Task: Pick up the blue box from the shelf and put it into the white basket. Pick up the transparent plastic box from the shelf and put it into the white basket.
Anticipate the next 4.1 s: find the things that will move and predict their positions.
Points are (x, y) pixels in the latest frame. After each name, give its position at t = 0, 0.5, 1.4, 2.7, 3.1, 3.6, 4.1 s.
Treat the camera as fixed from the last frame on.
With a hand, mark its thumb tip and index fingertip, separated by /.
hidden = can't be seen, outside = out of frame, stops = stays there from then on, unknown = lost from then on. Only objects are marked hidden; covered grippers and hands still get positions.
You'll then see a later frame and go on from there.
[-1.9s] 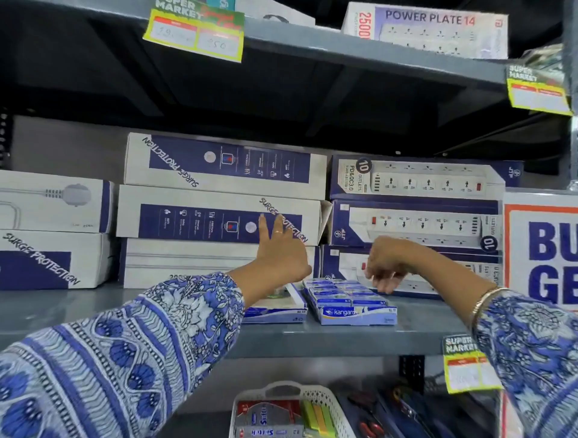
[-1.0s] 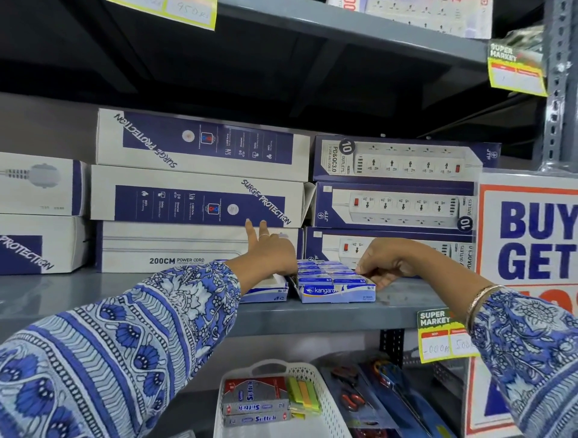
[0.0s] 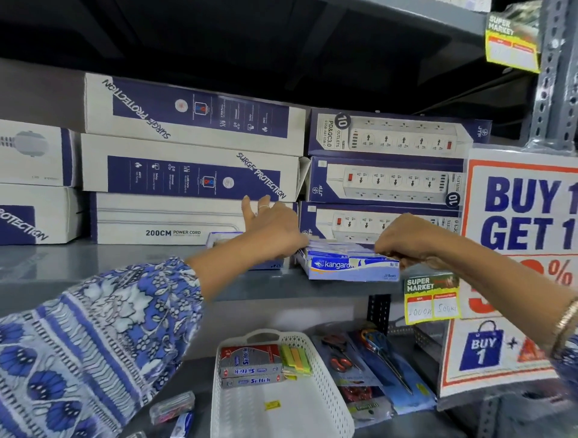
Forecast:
blue Kangaro staples carton: (348, 260) (392, 355) (303, 387) (306, 414) stops
left hand: (303, 234)/(290, 237) (312, 300)/(301, 314) (272, 387)/(274, 368) (275, 382)/(272, 381) (299, 337)/(288, 332) (229, 215)/(205, 216) (221, 240)/(195, 236)
right hand: (376, 255)/(389, 259) (422, 329)/(431, 350) (326, 381)/(334, 394) (329, 373)/(327, 368) (318, 332)/(319, 347) (282, 222)/(294, 232) (276, 245)/(284, 238)

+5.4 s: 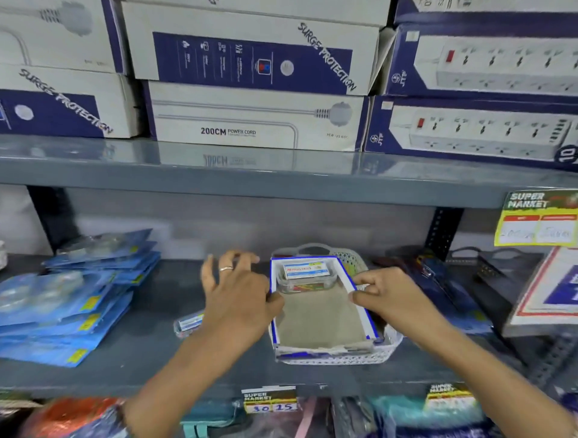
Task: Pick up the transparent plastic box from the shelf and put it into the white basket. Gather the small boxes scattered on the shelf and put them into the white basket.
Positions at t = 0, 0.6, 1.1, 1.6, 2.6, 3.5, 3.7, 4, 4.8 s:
open blue cardboard tray with clear pin box: (318, 305) (301, 309) (301, 320) stops
small blue staple box: hidden (229, 329) (229, 329) (229, 329) hidden (229, 334) (241, 311) (322, 292) (345, 340)
left hand: (277, 286)/(271, 298) (277, 297)/(271, 293) (285, 313)/(270, 299) (289, 324)/(270, 302) (241, 326)/(228, 314) (217, 318)/(205, 326) (220, 320)/(206, 325) (223, 324)/(207, 323) (220, 328)/(207, 321)
right hand: (357, 298)/(361, 302) (319, 312)/(324, 313) (321, 330)/(325, 322) (322, 330)/(328, 318) (303, 295)/(303, 288) (245, 320)/(242, 316) (260, 304)/(255, 297) (336, 300)/(331, 293) (358, 342)/(351, 340)

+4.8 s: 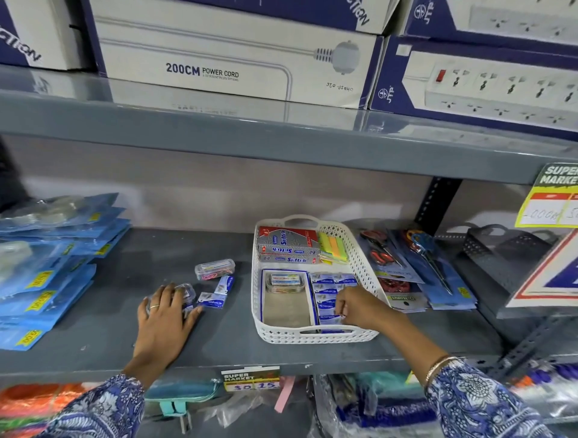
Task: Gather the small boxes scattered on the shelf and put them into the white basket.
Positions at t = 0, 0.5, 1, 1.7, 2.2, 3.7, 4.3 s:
small blue staple box: (211, 300) (211, 300) (211, 300) (208, 300) (251, 265) (349, 317) hidden
left hand: (197, 306)/(183, 297) (199, 305)/(183, 298) (200, 300)/(184, 298) (202, 314)/(181, 305) stops
right hand: (346, 320)/(338, 317) (341, 319)/(342, 322) (324, 308)/(319, 318) (209, 297)/(213, 288) (259, 270)/(262, 267) (364, 318)/(360, 324) (219, 281)/(213, 277)

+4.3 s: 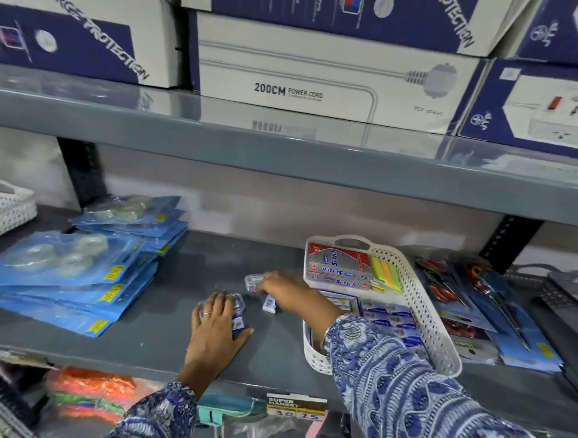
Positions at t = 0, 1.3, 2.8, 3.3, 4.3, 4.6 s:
small blue staple box: (270, 303) (408, 353) hidden hidden hidden hidden
small blue staple box: (237, 323) (237, 323) (227, 326) (226, 325) (253, 305) (344, 292)
left hand: (252, 331)/(232, 309) (251, 327)/(233, 310) (241, 340)/(217, 304) (244, 336)/(218, 303) (241, 340)/(219, 305) (274, 340)/(254, 317)
right hand: (269, 296)/(262, 290) (421, 365)/(409, 352) (245, 324)/(234, 321) (246, 322)/(240, 318) (267, 306)/(264, 290) (350, 300)/(346, 287)

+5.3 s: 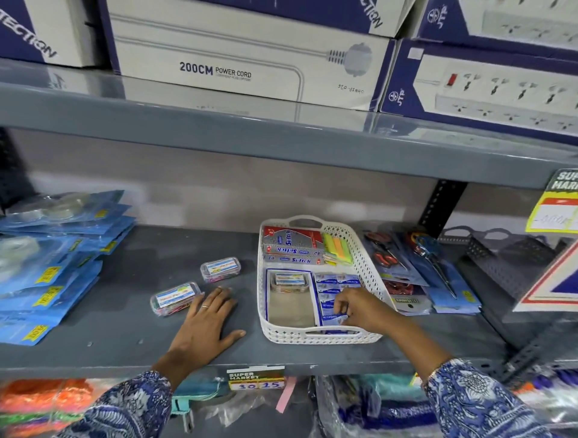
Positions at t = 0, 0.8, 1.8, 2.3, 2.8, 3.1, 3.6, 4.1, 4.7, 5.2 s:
clear plastic pin box: (220, 268) (220, 268) (231, 230) (291, 296) (289, 296) stops
clear plastic pin box: (175, 298) (175, 298) (175, 298) (175, 298) (175, 298) (175, 298) (173, 297) (197, 282) (299, 303) (289, 315)
left hand: (246, 324)/(233, 312) (251, 336)/(243, 305) (251, 332)/(243, 307) (249, 333)/(243, 303) (249, 331)/(242, 305) (225, 342)/(225, 318) (219, 342)/(220, 312) stops
right hand: (343, 322)/(337, 316) (244, 264)/(237, 248) (243, 242)/(244, 223) (299, 304)/(295, 286) (297, 302)/(291, 284) (261, 274)/(257, 261) (192, 296)/(179, 285) (212, 287)/(206, 272) (311, 310)/(304, 286) (302, 323)/(295, 308)

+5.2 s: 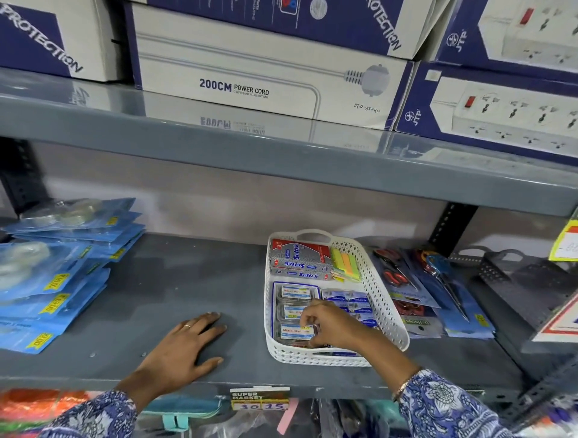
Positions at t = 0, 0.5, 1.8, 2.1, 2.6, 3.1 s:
blue Kangaro staples carton: (354, 312) (354, 312) (354, 312) (354, 312) (345, 317) (339, 302)
open blue cardboard tray with clear pin box: (296, 315) (296, 315) (295, 309) (295, 301) stops
clear plastic pin box: (293, 312) (293, 312) (294, 304) (294, 296) (299, 298) (299, 298)
clear plastic pin box: (296, 333) (297, 334) (296, 324) (296, 315) stops
left hand: (222, 357)/(223, 328) (222, 352)/(223, 327) (286, 345)/(271, 308) (282, 340)/(265, 306) (285, 346)/(271, 306) (286, 346)/(273, 292)
right hand: (309, 342)/(302, 325) (308, 340)/(303, 326) (312, 332)/(309, 301) (309, 323)/(307, 293) (365, 341)/(355, 308) (358, 328)/(347, 288)

